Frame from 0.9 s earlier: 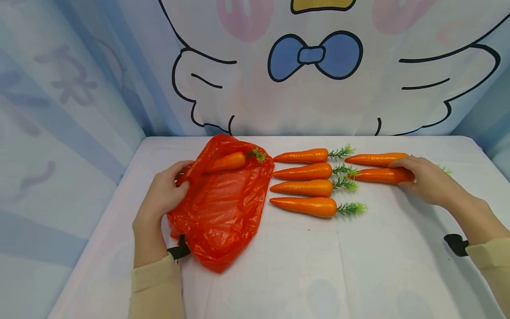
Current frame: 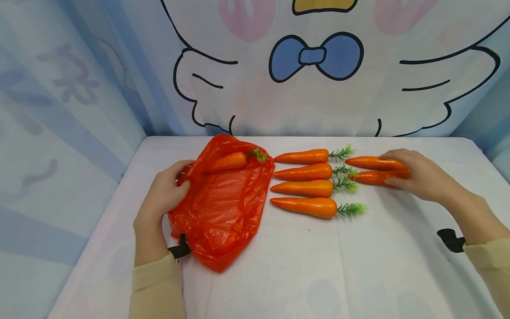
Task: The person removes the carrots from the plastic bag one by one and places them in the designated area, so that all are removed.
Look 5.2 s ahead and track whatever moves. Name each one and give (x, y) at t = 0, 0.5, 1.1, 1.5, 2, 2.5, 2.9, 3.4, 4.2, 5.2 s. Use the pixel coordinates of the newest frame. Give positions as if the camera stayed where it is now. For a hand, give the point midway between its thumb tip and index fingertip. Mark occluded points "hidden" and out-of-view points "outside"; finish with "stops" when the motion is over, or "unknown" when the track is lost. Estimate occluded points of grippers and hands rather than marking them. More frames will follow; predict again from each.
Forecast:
right hand: (382, 171) (356, 158) (318, 151) (291, 151) (269, 150) (252, 153) (241, 157) (233, 161) (230, 164) (231, 166)

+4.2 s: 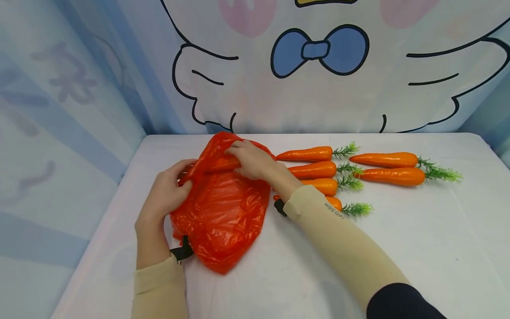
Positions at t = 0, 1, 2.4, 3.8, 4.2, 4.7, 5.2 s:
orange carrot with green leaves: (224, 163) (224, 167) (293, 155) (374, 174) (390, 180) (403, 185) (400, 196)
right hand: (231, 163) (233, 165) (300, 156) (378, 176) (399, 183) (412, 189) (407, 197)

